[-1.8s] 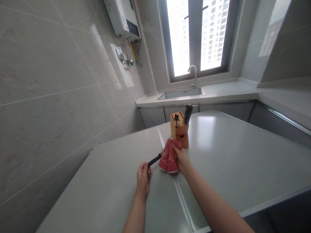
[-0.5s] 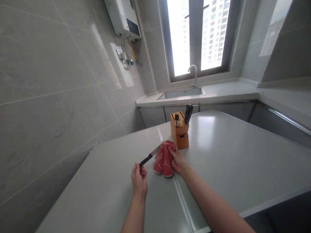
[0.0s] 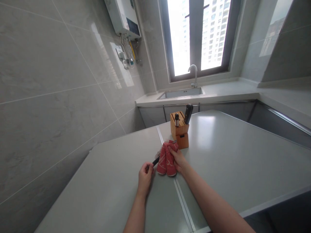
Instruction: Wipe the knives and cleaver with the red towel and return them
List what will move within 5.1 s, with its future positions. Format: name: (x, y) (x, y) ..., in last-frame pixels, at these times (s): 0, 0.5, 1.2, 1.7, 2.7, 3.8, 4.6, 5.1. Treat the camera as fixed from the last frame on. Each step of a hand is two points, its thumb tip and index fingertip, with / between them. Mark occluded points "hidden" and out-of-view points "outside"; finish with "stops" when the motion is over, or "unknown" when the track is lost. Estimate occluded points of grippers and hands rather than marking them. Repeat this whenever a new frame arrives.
red towel: (167, 159) (165, 164) (164, 165) (163, 167) (164, 165) (167, 159) (168, 156) (166, 159)
small black-handled knife: (157, 160) (161, 153) (162, 152) (165, 149) (163, 153) (158, 158) stops
left hand: (153, 164)/(153, 167) (153, 164)/(154, 167) (157, 166)/(157, 164) (156, 166)/(157, 165) (156, 166)/(156, 166) (149, 163)/(150, 168) (145, 162)/(147, 166) (146, 162)/(147, 167)
right hand: (168, 147)/(168, 145) (163, 152)/(162, 149) (162, 154)/(161, 151) (159, 157)/(159, 154) (163, 152)/(162, 149) (169, 145)/(169, 145) (172, 144)/(172, 145) (169, 146)/(169, 145)

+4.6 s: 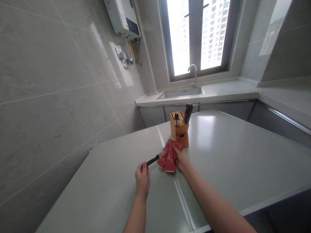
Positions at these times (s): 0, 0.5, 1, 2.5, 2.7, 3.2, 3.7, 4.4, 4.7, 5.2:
red towel: (169, 156) (167, 158) (164, 162) (170, 154) (163, 160) (160, 166) stops
small black-handled knife: (157, 157) (156, 158) (154, 161) (153, 152) (155, 152) (163, 152) (164, 151) (165, 151) (162, 152) (162, 152)
left hand: (145, 162)/(147, 166) (146, 162)/(148, 167) (149, 162)/(151, 166) (142, 161)/(144, 165) (143, 161)/(145, 165) (151, 162)/(155, 162) (151, 161)/(156, 160) (153, 163)/(155, 168) (150, 162)/(155, 167) (148, 162)/(154, 165)
right hand: (172, 144)/(172, 144) (170, 146)/(169, 145) (165, 149)/(164, 148) (174, 142)/(173, 141) (167, 148)/(166, 147) (161, 154)/(160, 151) stops

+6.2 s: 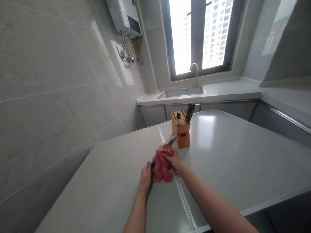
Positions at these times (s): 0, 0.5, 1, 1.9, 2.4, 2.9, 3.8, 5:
red towel: (163, 164) (161, 168) (165, 163) (166, 163) (167, 163) (166, 163) (165, 164) (163, 171)
left hand: (150, 161)/(158, 162) (151, 161)/(157, 161) (153, 162)/(157, 166) (150, 161)/(153, 168) (149, 160)/(153, 170) (149, 161)/(153, 168) (153, 162)/(158, 168) (158, 165)/(158, 166)
right hand: (162, 154)/(161, 150) (160, 157)/(159, 153) (165, 150)/(164, 148) (165, 151)/(165, 148) (165, 150)/(164, 149) (164, 151)/(163, 149) (163, 152)/(162, 150) (158, 161)/(157, 155)

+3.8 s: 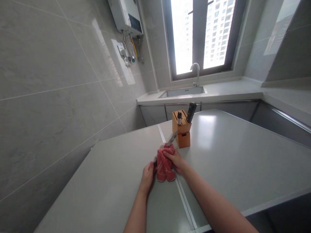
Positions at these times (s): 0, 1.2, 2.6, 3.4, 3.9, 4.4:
red towel: (165, 164) (164, 170) (164, 170) (164, 172) (164, 167) (163, 170)
left hand: (153, 161)/(158, 167) (159, 165)/(158, 166) (160, 166)/(159, 169) (159, 165)/(160, 162) (157, 164)/(159, 167) (155, 163)/(160, 163)
right hand: (164, 152)/(163, 150) (159, 160)/(158, 155) (160, 156)/(159, 155) (157, 160)/(156, 157) (160, 155)/(159, 153) (157, 162)/(157, 155)

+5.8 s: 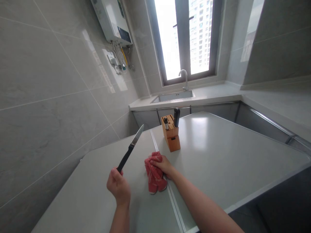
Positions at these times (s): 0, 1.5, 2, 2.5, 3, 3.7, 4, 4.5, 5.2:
red towel: (155, 173) (157, 175) (158, 176) (158, 177) (158, 177) (159, 179) (160, 177) (158, 176) (156, 177)
small black-handled knife: (132, 147) (169, 117) (172, 116) (170, 124) stops
black-handled cleaver: (176, 118) (176, 118) (176, 118) (176, 118) (176, 118) (176, 117) (176, 115) (175, 109) (140, 97)
left hand: (113, 170)/(121, 171) (175, 106)/(167, 117) (177, 100)/(170, 109) (173, 114)/(168, 120) (182, 108)/(170, 113) (182, 109)/(175, 114) (182, 104)/(175, 111) (175, 78)/(171, 90) (81, 82)/(91, 94)

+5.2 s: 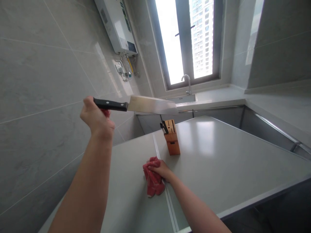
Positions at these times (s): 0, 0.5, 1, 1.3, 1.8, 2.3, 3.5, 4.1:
red towel: (154, 177) (150, 176) (154, 170) (157, 169) (154, 170) (144, 184) (154, 169) (160, 160)
black-handled cleaver: (138, 105) (127, 146) (141, 164) (147, 163) (147, 164) (145, 160) (146, 163) (144, 167)
left hand: (91, 97)/(98, 106) (90, 163)/(94, 164) (113, 181)/(118, 182) (128, 184)/(128, 192) (138, 190)/(137, 193) (135, 189)/(136, 190) (136, 191)/(136, 190) (130, 186)/(131, 193)
right hand: (149, 168)/(148, 163) (155, 158)/(152, 159) (159, 154)/(157, 157) (159, 155)/(159, 155) (156, 156)/(157, 155) (141, 176)/(141, 170) (154, 157)/(156, 155) (165, 149)/(165, 149)

